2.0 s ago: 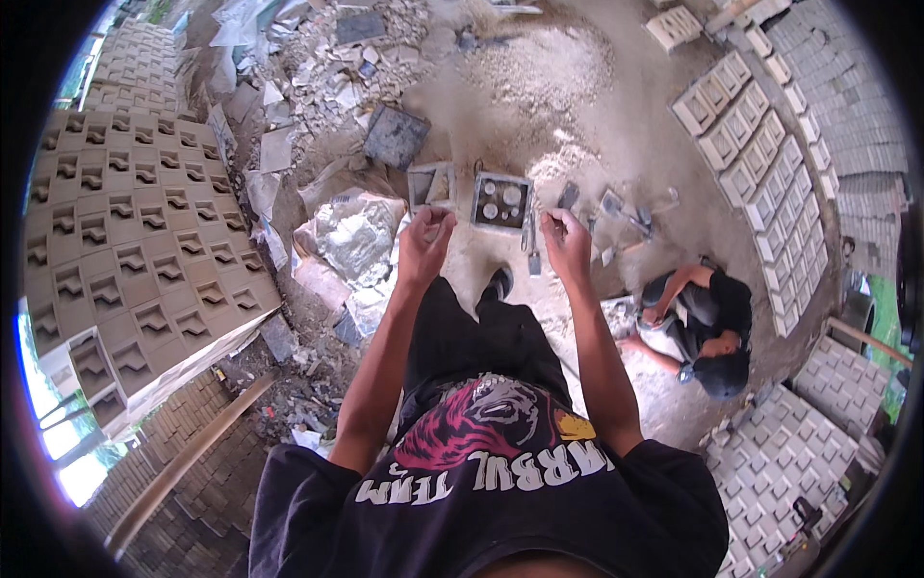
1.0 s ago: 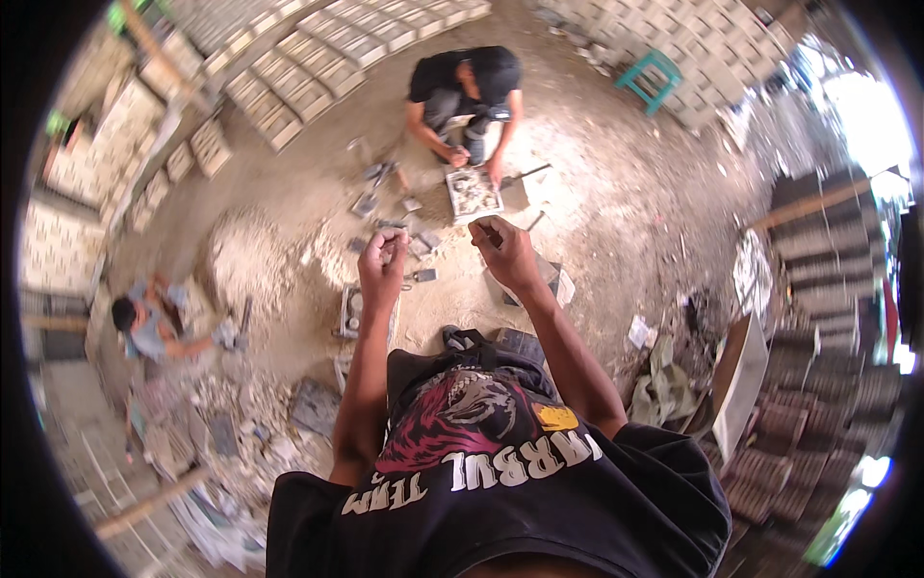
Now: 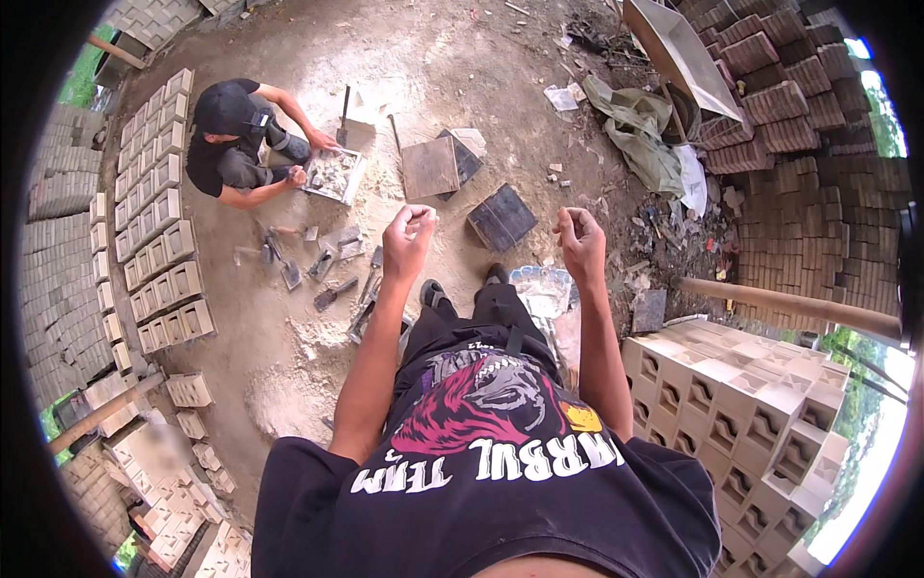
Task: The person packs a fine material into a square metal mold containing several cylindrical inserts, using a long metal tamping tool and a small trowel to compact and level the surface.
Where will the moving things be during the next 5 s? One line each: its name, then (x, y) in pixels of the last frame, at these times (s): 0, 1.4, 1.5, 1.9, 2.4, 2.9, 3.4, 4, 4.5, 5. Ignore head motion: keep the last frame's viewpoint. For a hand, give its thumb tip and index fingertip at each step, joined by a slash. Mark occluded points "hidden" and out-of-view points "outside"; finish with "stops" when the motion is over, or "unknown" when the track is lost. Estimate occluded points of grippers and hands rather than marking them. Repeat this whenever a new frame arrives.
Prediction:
black square wooden stool: (502, 218) (504, 228) (502, 230) (483, 244) (464, 252) stops
left hand: (430, 216)/(429, 214) (488, 233)/(486, 240) (486, 233)/(485, 240) (465, 248)/(467, 259) (448, 257)/(441, 271) (433, 256)/(419, 253) (383, 272)/(361, 261) (376, 396)/(362, 394) (362, 472)/(350, 470) (374, 484)/(365, 483)
right hand: (562, 213)/(560, 218) (510, 210)/(517, 214) (509, 212)/(518, 215) (492, 229)/(499, 230) (472, 236)/(480, 228) (462, 245)/(461, 232) (437, 223)/(440, 224) (390, 302)/(392, 291) (335, 409)/(336, 395) (333, 455)/(330, 443)

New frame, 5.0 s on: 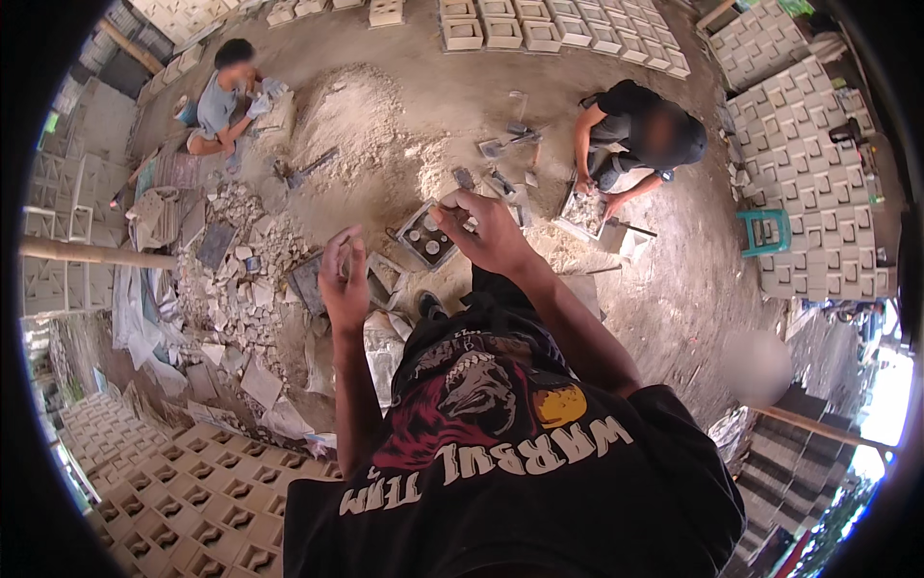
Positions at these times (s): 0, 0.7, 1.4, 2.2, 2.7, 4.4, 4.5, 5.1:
long flat-bladed metal tamping tool: (480, 230) (480, 230) (488, 236) (468, 205) (460, 211) (430, 204) (430, 205) (432, 191)
left hand: (359, 244)/(354, 229) (405, 234)/(402, 233) (442, 232)/(435, 225) (422, 226)/(414, 221) (434, 196)/(424, 188) (437, 224)/(426, 214) stops
right hand: (438, 217)/(448, 215) (456, 181)/(462, 186) (471, 225)/(473, 221) (445, 181)/(458, 190) (442, 185)/(453, 188) (416, 193)/(420, 197) stops

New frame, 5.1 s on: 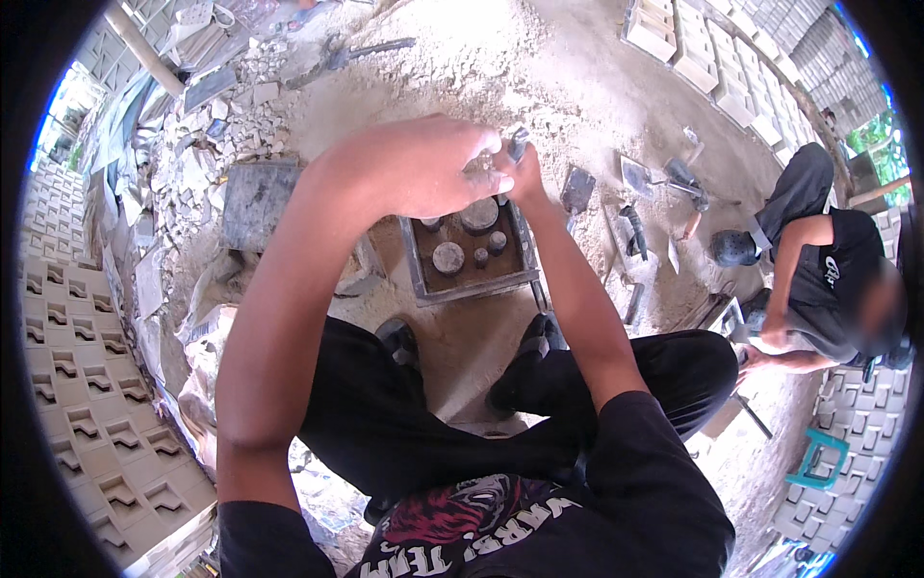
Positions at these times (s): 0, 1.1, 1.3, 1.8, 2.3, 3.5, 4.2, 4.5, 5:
long flat-bladed metal tamping tool: (517, 146) (520, 206) (524, 203) (511, 225) (523, 231) (522, 187) (520, 175) (518, 184) (530, 213)
left hand: (508, 182)/(485, 150) (475, 167)/(460, 156) (479, 171)/(462, 160) (487, 169)/(467, 158) (478, 166)/(463, 153) (440, 220)/(431, 197) (452, 218)/(438, 199) (459, 235)/(447, 213) (459, 243)/(448, 217)
right hand: (488, 142)/(492, 156) (499, 181)/(500, 193) (514, 173)/(513, 191) (496, 187)/(500, 203) (511, 203)/(516, 223) (519, 153)/(522, 180) (513, 137)/(521, 169) (512, 163)/(520, 193) (513, 193)/(523, 219)

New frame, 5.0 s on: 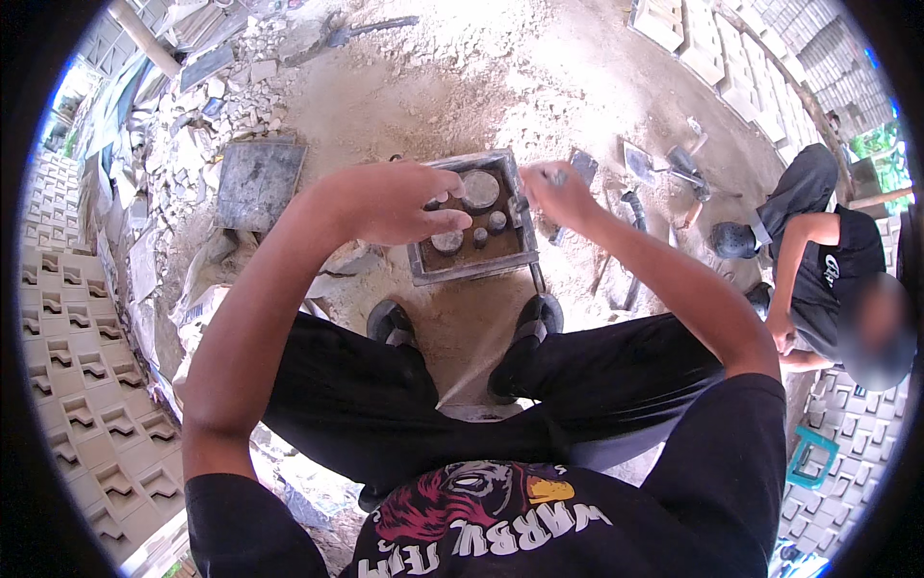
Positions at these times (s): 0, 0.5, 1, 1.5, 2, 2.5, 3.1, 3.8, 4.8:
long flat-bladed metal tamping tool: (534, 192) (534, 214) (532, 201) (536, 212) (544, 224) (543, 223) (537, 215) (538, 144) (529, 135)
left hand: (463, 220)/(451, 193) (469, 207)/(451, 178) (456, 204)/(438, 179) (478, 218)/(461, 189) (490, 217)/(474, 187) (473, 214)/(459, 183) (481, 212)/(466, 182) (456, 192)/(441, 169) (475, 185)/(455, 164)
right hand: (517, 171)/(527, 199) (518, 186)/(519, 202) (509, 176)/(505, 193) (529, 183)/(528, 202) (530, 205)/(536, 216) (524, 197)/(526, 213) (519, 191)/(526, 212) (539, 86)/(531, 95) (533, 99)/(531, 108)

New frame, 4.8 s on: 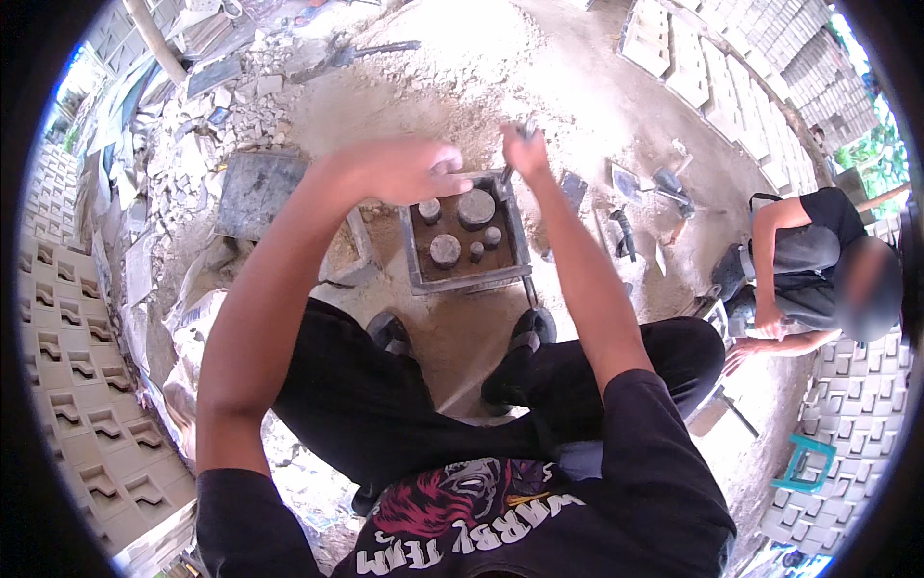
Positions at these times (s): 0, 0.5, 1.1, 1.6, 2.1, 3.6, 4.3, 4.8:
long flat-bladed metal tamping tool: (513, 159) (506, 149) (506, 167) (516, 182) (509, 187) (502, 195) (520, 192) (502, 201)
left hand: (468, 198)/(448, 181) (453, 191)/(434, 171) (474, 204)/(455, 188) (484, 193)/(462, 175) (476, 193)/(456, 177) (461, 176)/(439, 162) (462, 183)/(439, 167) (461, 186)/(439, 170)
right hand: (517, 125)/(514, 133) (486, 123)/(483, 142) (509, 136)/(508, 152) (504, 150)/(502, 170) (505, 147)/(497, 168) (501, 148)/(497, 170) (517, 154)/(509, 166) (500, 148)/(500, 161)

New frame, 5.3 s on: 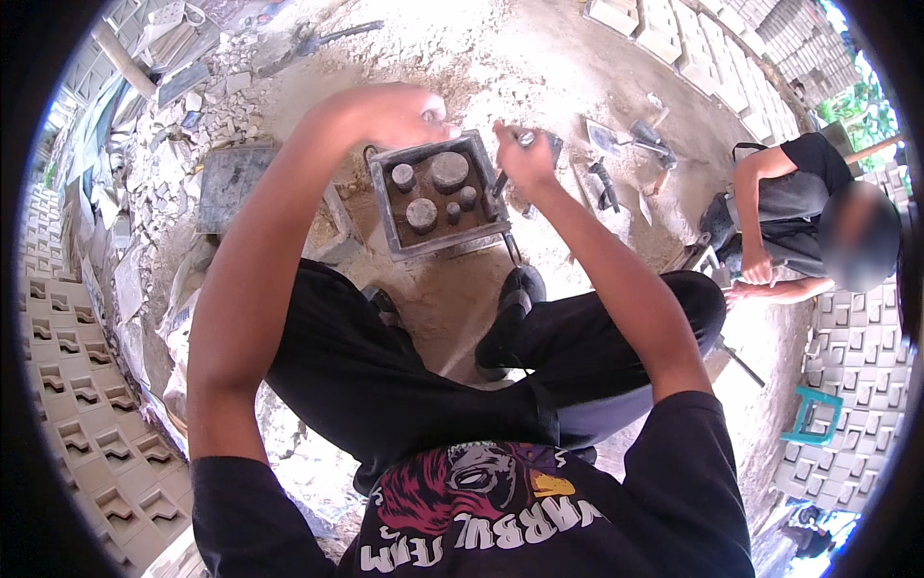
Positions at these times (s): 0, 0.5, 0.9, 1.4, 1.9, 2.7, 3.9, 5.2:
long flat-bladed metal tamping tool: (505, 173) (515, 182) (514, 173) (506, 183) (494, 153) (495, 126) (491, 103) (517, 134)
right hand: (516, 123)/(513, 142) (507, 137)/(507, 158) (518, 119)/(518, 153) (482, 157)/(490, 182) (492, 110)/(503, 129) (477, 103)/(482, 128) (482, 81)/(482, 103) (490, 102)/(489, 127)

